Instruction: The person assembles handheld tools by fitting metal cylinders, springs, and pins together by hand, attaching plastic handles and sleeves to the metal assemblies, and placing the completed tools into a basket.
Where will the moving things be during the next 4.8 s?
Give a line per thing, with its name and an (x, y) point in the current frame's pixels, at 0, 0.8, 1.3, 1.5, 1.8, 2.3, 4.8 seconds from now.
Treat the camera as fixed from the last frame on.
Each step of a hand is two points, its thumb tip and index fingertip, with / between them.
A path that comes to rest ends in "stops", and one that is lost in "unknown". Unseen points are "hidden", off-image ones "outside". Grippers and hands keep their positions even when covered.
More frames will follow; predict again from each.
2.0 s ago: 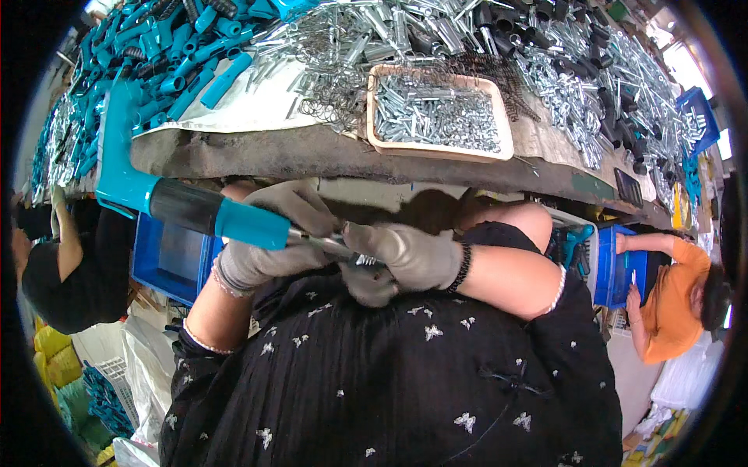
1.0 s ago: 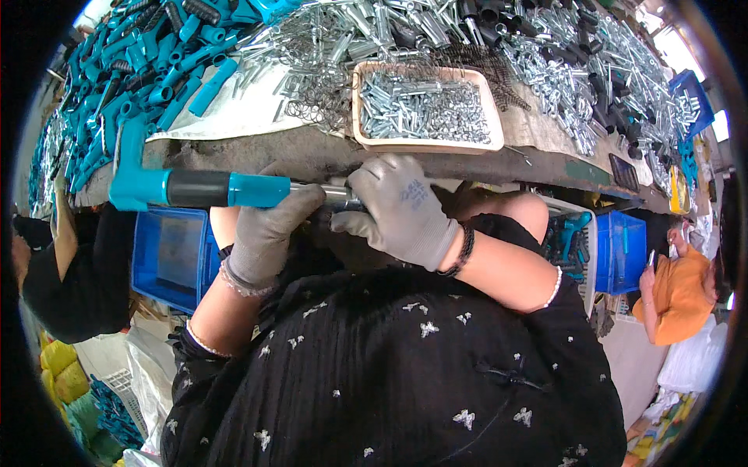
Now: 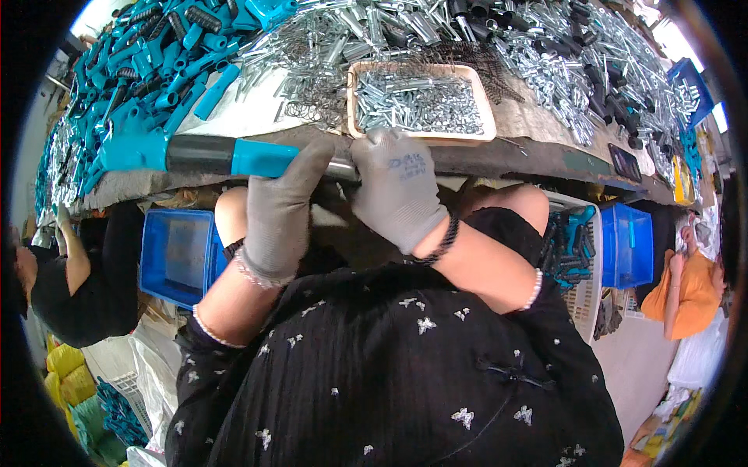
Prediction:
assembled teal and black hand tool: (201, 154) (239, 179) (401, 265) (409, 236) (418, 204) (410, 196) (542, 272)
left hand: (332, 153)/(332, 158) (359, 199)/(350, 206) (353, 261)/(353, 245) (356, 237)/(357, 217) (347, 202)/(342, 182) (348, 204)/(340, 190) (425, 231)/(428, 203)
right hand: (344, 180)/(353, 161) (365, 226)/(381, 217) (452, 286)/(425, 269) (433, 255)/(434, 223) (427, 201)/(444, 200) (420, 203)/(424, 199) (567, 309)/(585, 289)

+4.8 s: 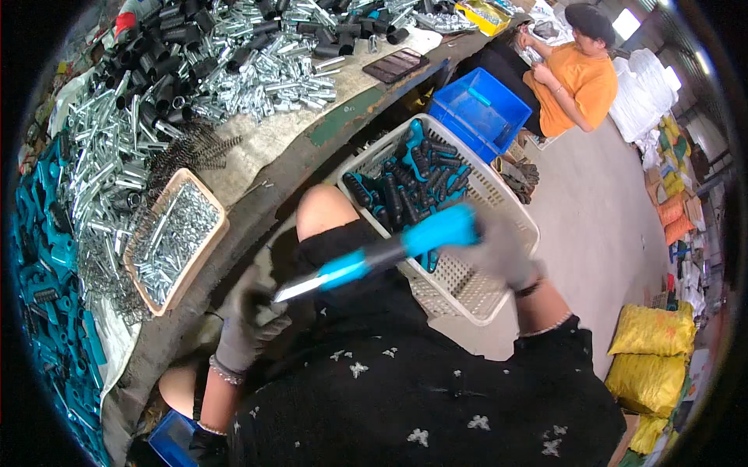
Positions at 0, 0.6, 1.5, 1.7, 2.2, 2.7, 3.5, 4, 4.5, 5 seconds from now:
assembled teal and black hand tool: (386, 253) (431, 100) (420, 148) (405, 150) (398, 156) hidden hidden hidden hidden hidden
metal cylinder barrel: hidden hidden hidden hidden hidden hidden (177, 89) (283, 119) (190, 201) (196, 347)
left hand: (278, 309)/(264, 284) (267, 355)/(251, 330) (259, 339)/(257, 329) (260, 341)/(257, 331) (262, 343)/(257, 335) (271, 353)/(255, 333) (93, 331)/(87, 326) (92, 285)/(86, 272) (81, 287)/(77, 287) (214, 357)/(194, 343)
right hand: (443, 256)/(446, 220) (443, 98)/(458, 88) (415, 138)/(428, 125) (406, 155)/(408, 137) (396, 176)/(396, 167) (306, 150)/(302, 145) (179, 84)/(185, 72) (285, 84)/(264, 90) (180, 204)/(180, 187) (207, 336)/(190, 335)

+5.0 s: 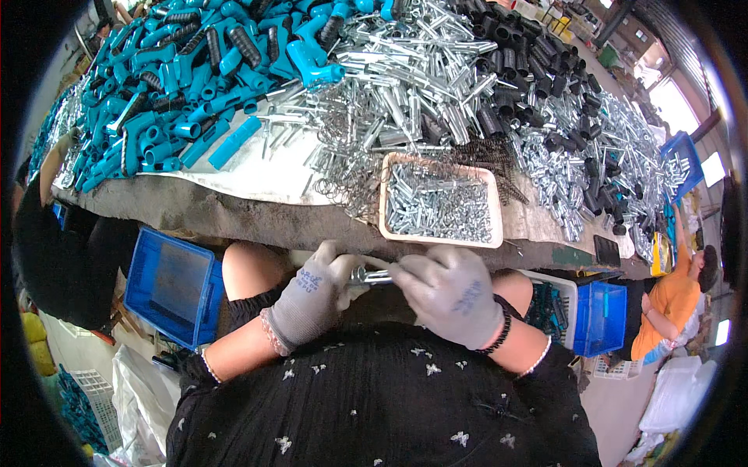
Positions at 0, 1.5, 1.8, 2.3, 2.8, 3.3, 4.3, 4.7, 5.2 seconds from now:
metal cylinder barrel: (372, 277) hidden (349, 297) (346, 300) (307, 316) (182, 270) (281, 285) (366, 298) (379, 316)
wide coil spring: hidden hidden hidden (396, 285) (327, 302) (316, 289) (296, 264) (389, 284) (407, 304)
long metal firing pin: hidden hidden hidden hidden hidden hidden (304, 308) (436, 303) (429, 299)
left hand: (361, 293)/(360, 267) (367, 300)/(378, 283) (346, 278)/(359, 278) (325, 295)/(327, 293) (289, 322)/(298, 306) (195, 280)/(197, 277) (287, 321)/(283, 311) (362, 313)/(370, 290) (370, 332)/(369, 310)
right hand: (411, 289)/(401, 274) (357, 306)/(349, 296) (460, 210)/(478, 194) (425, 283)/(425, 253) (333, 302)/(331, 286) (352, 289)/(349, 275) (307, 317)/(296, 293) (444, 307)/(444, 302) (418, 305)/(423, 301)

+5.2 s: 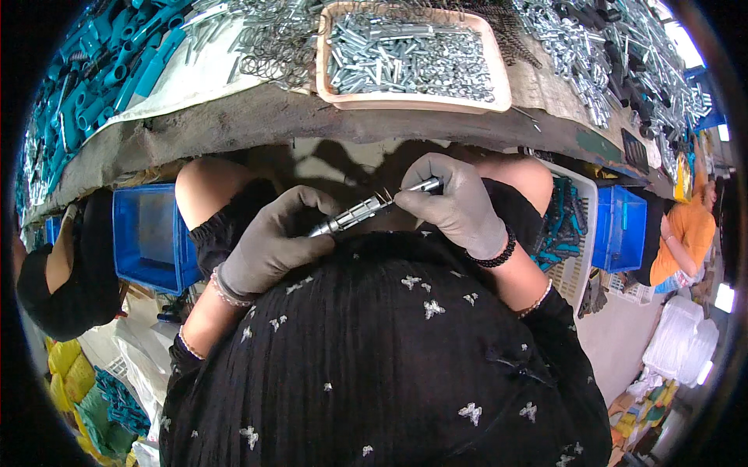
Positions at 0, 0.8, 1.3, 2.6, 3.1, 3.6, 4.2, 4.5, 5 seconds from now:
metal cylinder barrel: (346, 219) (355, 213) (325, 204) (303, 234) (320, 228) (306, 223) (297, 237) (292, 246) (287, 252)
teal slotted plastic tube: (160, 62) (160, 62) (160, 62) (379, 200) (375, 208) (360, 200) (334, 212) (335, 181) (322, 186)
wide coil spring: (382, 200) (382, 202) (352, 186) hidden hidden hidden hidden hidden hidden
left hand: (335, 243)/(333, 213) (338, 231)/(330, 214) (303, 224)/(298, 213) (285, 238)/(288, 232) (333, 193)/(335, 191) (314, 190)/(325, 181) (321, 210)/(345, 201) (311, 188)/(343, 181) (305, 189)/(337, 187)
right hand: (399, 199)/(407, 194) (387, 191)/(385, 190) (362, 176)/(364, 171) (404, 185)/(398, 176) (387, 200)/(388, 190) (374, 191)/(379, 181) (352, 188)/(349, 182) (378, 61)/(378, 49) (346, 153)/(346, 145)

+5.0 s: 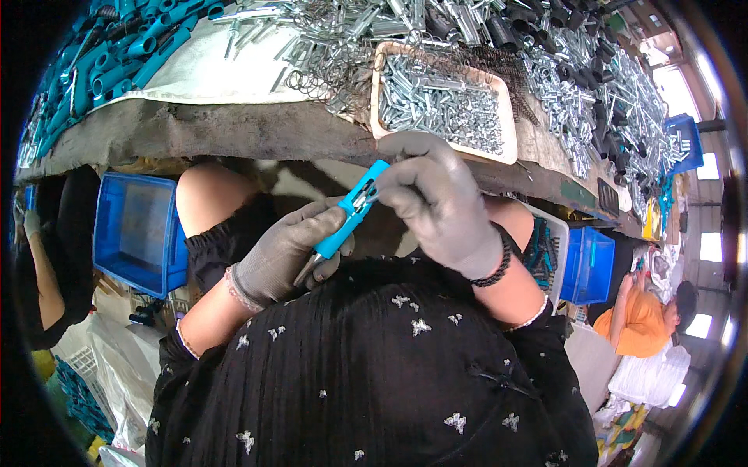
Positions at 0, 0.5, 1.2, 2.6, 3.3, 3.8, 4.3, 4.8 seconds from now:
metal cylinder barrel: (310, 267) (311, 272) (325, 264) (363, 244) (351, 249) (341, 254) (325, 258) (310, 273)
teal slotted plastic tube: (351, 209) (348, 223) (373, 195) (397, 165) (386, 185) (362, 182) (352, 164) (341, 180)
small metal pin: (373, 193) (361, 211) hidden hidden hidden hidden hidden hidden
small metal stud: hidden hidden hidden (446, 163) (396, 206) hidden hidden hidden
small metal stud: hidden hidden hidden hidden hidden hidden (411, 160) (363, 192)
left hand: (340, 210)/(361, 212) (341, 214)/(359, 216) (354, 221)/(368, 191) (384, 171)/(394, 152) (383, 216)/(382, 176) (355, 170)/(373, 172) (307, 143)/(365, 156) (292, 168)/(373, 168)
right hand: (391, 184)/(390, 177) (370, 213)/(374, 205) (478, 118)/(476, 102) (457, 168)/(453, 160) (401, 208)/(403, 189) (486, 132)/(488, 124) (421, 164)/(419, 152) (357, 193)/(377, 164)

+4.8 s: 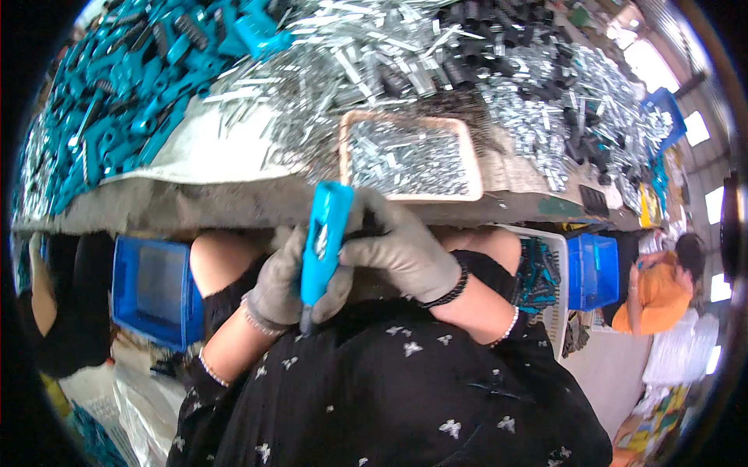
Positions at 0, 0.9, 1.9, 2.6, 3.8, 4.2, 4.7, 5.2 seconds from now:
metal cylinder barrel: (307, 318) (330, 301) hidden hidden hidden hidden hidden hidden
teal slotted plastic tube: (324, 242) (341, 240) (419, 258) (384, 255) (310, 266) (224, 256) (253, 265) (332, 300)
black plastic sleeve: hidden (474, 49) (431, 249) (389, 242) (321, 260) (225, 251) (256, 261) (341, 296)
narrow black coil spring: hidden hidden hidden (491, 143) hidden (236, 222) (283, 234) hidden
teal pistol-grip handle: (262, 37) (262, 37) (262, 37) (262, 37) (262, 37) (255, 27) (295, 143) (416, 224)
left hand: (282, 238)/(350, 227) (305, 234)/(343, 229) (427, 265)/(421, 261) (387, 255)/(390, 254) (331, 294)/(319, 250) (228, 268)/(232, 249) (262, 286)/(259, 253) (335, 309)/(346, 295)
right hand: (335, 252)/(351, 225) (452, 64)/(468, 55) (434, 246)/(454, 231) (502, 152)/(505, 150) (342, 236)/(339, 225) (252, 49)/(274, 18) (293, 89)/(255, 117) (433, 271)/(421, 215)

